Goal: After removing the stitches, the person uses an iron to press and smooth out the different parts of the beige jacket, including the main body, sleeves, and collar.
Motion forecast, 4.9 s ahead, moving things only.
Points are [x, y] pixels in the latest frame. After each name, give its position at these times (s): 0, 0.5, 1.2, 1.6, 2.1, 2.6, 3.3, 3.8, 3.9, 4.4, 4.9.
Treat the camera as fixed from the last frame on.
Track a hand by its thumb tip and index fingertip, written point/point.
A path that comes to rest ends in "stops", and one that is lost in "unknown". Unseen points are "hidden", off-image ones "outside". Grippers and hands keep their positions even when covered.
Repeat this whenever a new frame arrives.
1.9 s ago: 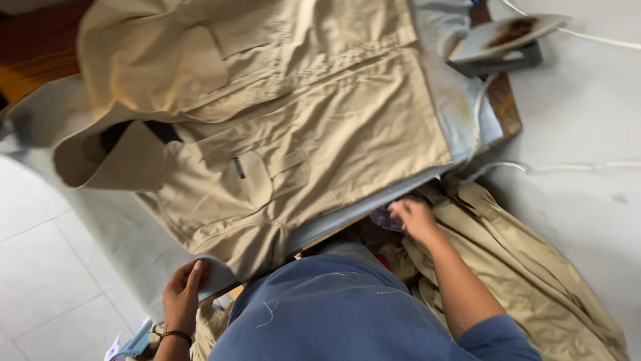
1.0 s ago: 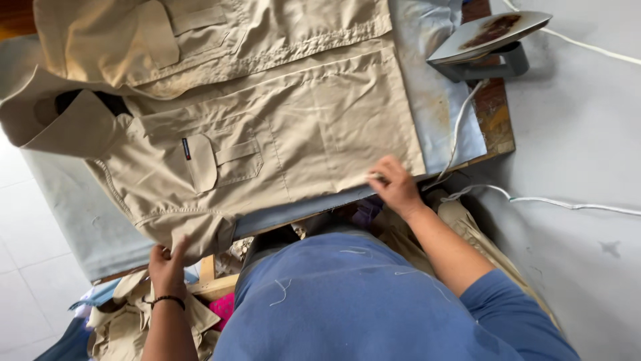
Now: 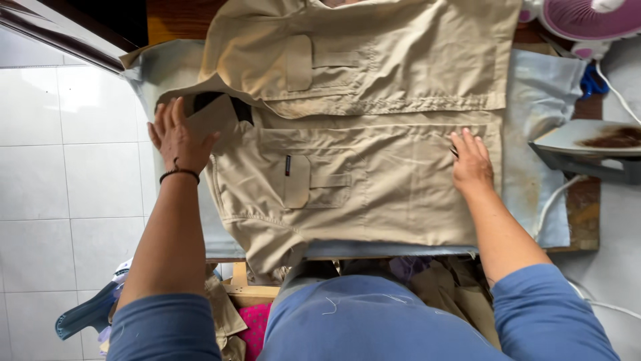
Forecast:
beige jacket: [340, 122] [339, 121] [338, 119] [340, 117] [335, 113] [341, 114] [333, 113] [333, 113] [333, 113] [330, 115] [329, 117]
grey electric iron: [593, 148] [593, 148] [593, 148] [593, 148] [593, 148] [593, 148] [593, 148] [513, 163] [463, 190] [449, 163] [420, 187]
red and green thread snips: [454, 151] [467, 147] [461, 150] [464, 151] [469, 153] [473, 154] [532, 202] stops
left hand: [214, 138]/[179, 101] [194, 112]/[172, 102] [212, 199]/[204, 208] [282, 226]/[280, 218] [291, 297]/[279, 308] [308, 220]/[315, 224] [311, 242]/[307, 214] [294, 218]/[288, 206] [269, 205]/[264, 195] [210, 188]/[203, 190] [251, 170]/[243, 145]
right hand: [456, 158]/[455, 136] [464, 149]/[466, 133] [461, 156]/[461, 134] [462, 157]/[462, 134] [460, 156]/[459, 136] [469, 155]/[467, 138] [571, 178]/[622, 183] [527, 166]/[545, 153] [475, 194]/[483, 181] [442, 150]/[470, 153] [421, 175]/[436, 166]

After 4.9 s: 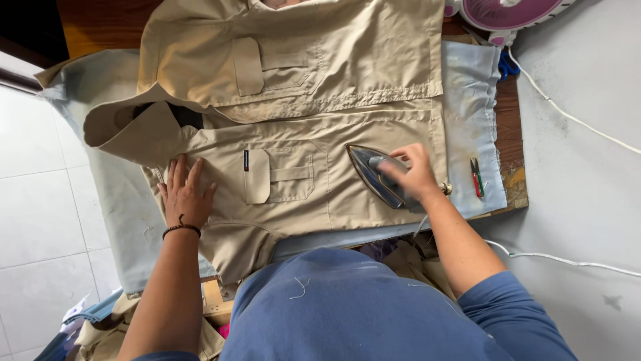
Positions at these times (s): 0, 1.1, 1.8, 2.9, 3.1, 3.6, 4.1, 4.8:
beige jacket: [285, 120] [282, 120] [282, 120] [285, 117] [285, 116] [281, 116] [265, 109] [267, 111]
grey electric iron: [381, 176] [382, 173] [371, 165] [331, 131] [316, 128] [290, 143] [236, 135] [234, 134]
left hand: [213, 184]/[200, 160] [214, 184]/[199, 160] [212, 183]/[196, 160] [178, 141]/[143, 109] [158, 133]/[148, 129] [134, 119]/[129, 123] [139, 128]/[129, 133] [153, 198]/[158, 205]
right hand: [381, 165]/[392, 155] [374, 168]/[391, 161] [361, 168]/[385, 160] [322, 133]/[334, 118] [302, 129]/[313, 112] [274, 147]/[285, 134] [220, 136]/[229, 122] [217, 136]/[217, 121]

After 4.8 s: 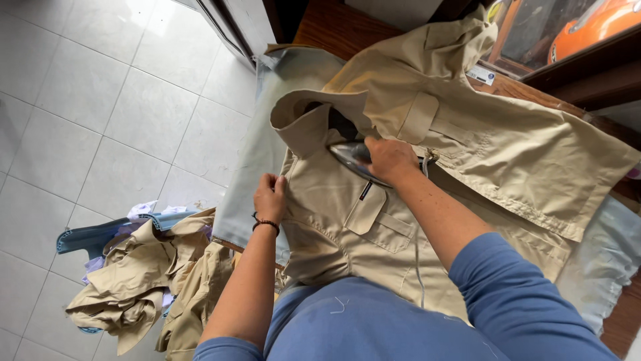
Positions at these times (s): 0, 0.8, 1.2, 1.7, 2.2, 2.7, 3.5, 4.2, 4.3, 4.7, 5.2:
beige jacket: [416, 165] [414, 179] [415, 172] [415, 168] [416, 172] [411, 174] [420, 177] [411, 176] [412, 177] stops
grey electric iron: [365, 160] [371, 198] [364, 179] [364, 169] [411, 188] [444, 208] [482, 231] [563, 268] [551, 272] [498, 256] [500, 257]
left hand: [281, 177]/[280, 184] [287, 211]/[285, 217] [285, 210]/[283, 217] [284, 208]/[284, 216] [284, 208]/[284, 216] [282, 207]/[282, 214] [282, 207]/[278, 212] [277, 206]/[272, 210] stops
right hand: [365, 163]/[373, 151] [365, 207]/[385, 195] [361, 183]/[374, 169] [358, 169]/[376, 157] [406, 186]/[426, 179] [437, 211]/[460, 202] [472, 235]/[494, 234] [569, 252]/[588, 269] [549, 258]/[569, 271] [490, 257]/[516, 257] [494, 247]/[518, 254]

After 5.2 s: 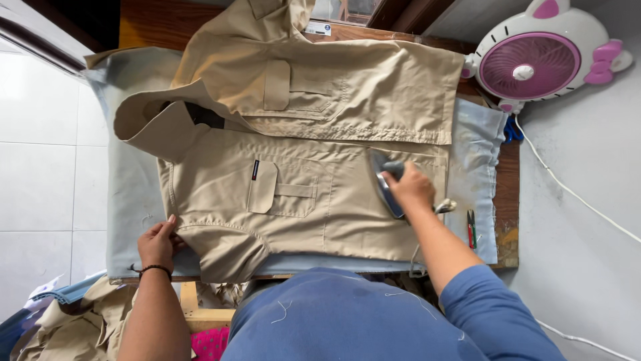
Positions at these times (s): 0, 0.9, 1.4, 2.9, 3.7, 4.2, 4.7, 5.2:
grey electric iron: [391, 182] [337, 249] [269, 219] [305, 214] [408, 211] [405, 220] [348, 171] [409, 173]
left hand: [176, 215]/[176, 226] [174, 214]/[177, 222] [205, 256]/[203, 258] [203, 255]/[200, 257] [201, 252]/[195, 257] stops
right hand: [382, 175]/[403, 174] [331, 260]/[345, 250] [265, 226]/[278, 211] [301, 224]/[316, 207] [402, 209]/[424, 206] [400, 215]/[419, 213] [340, 169]/[357, 162] [405, 168]/[423, 166]

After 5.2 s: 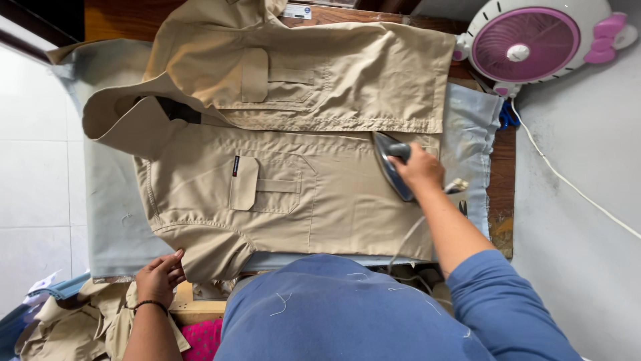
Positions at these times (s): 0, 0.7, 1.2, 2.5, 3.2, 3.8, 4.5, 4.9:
beige jacket: [280, 131] [281, 118] [288, 129] [286, 136] [280, 129] [282, 125] stops
grey electric iron: [396, 164] [238, 154] [187, 165] [143, 223] [246, 179] [268, 231] [326, 171] [404, 175]
left hand: [183, 251]/[179, 258] [187, 254]/[186, 258] [185, 252]/[188, 258] [166, 245]/[182, 261] [171, 247]/[181, 260] [174, 245]/[183, 259] [177, 244]/[182, 257] [179, 239]/[180, 253]
right hand: [390, 160]/[410, 157] [243, 153]/[256, 136] [214, 168]/[212, 156] [177, 222]/[178, 206] [258, 171]/[278, 162] [275, 236]/[287, 219] [328, 163]/[350, 159] [397, 166]/[419, 169]

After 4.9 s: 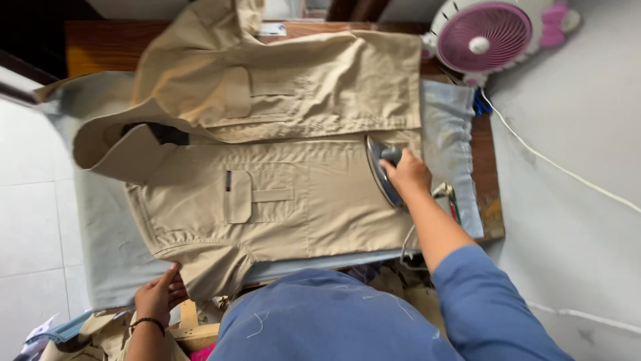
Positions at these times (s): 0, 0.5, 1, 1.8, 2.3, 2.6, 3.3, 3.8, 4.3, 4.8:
beige jacket: [268, 140] [264, 141] [267, 143] [272, 198] [274, 201] [274, 200] [276, 211] [281, 217] [278, 221] [275, 215]
grey electric iron: [388, 168] [439, 147] [466, 145] stops
left hand: [179, 264]/[181, 277] [163, 267]/[167, 275] [153, 241]/[143, 250] [157, 320]/[149, 328] [168, 234]/[159, 237] [179, 194]/[145, 210] [135, 230]/[124, 229] [151, 174]/[164, 178] [169, 112]/[158, 109] [252, 102]/[254, 99]
right hand: [380, 162]/[402, 161] [433, 138]/[457, 134] [405, 183]/[420, 183] [419, 229]/[432, 227] [403, 197]/[407, 191] [406, 171]/[403, 166] [413, 195]/[409, 197] [413, 126]/[412, 121] [406, 99]/[408, 90] [405, 99]/[405, 88]

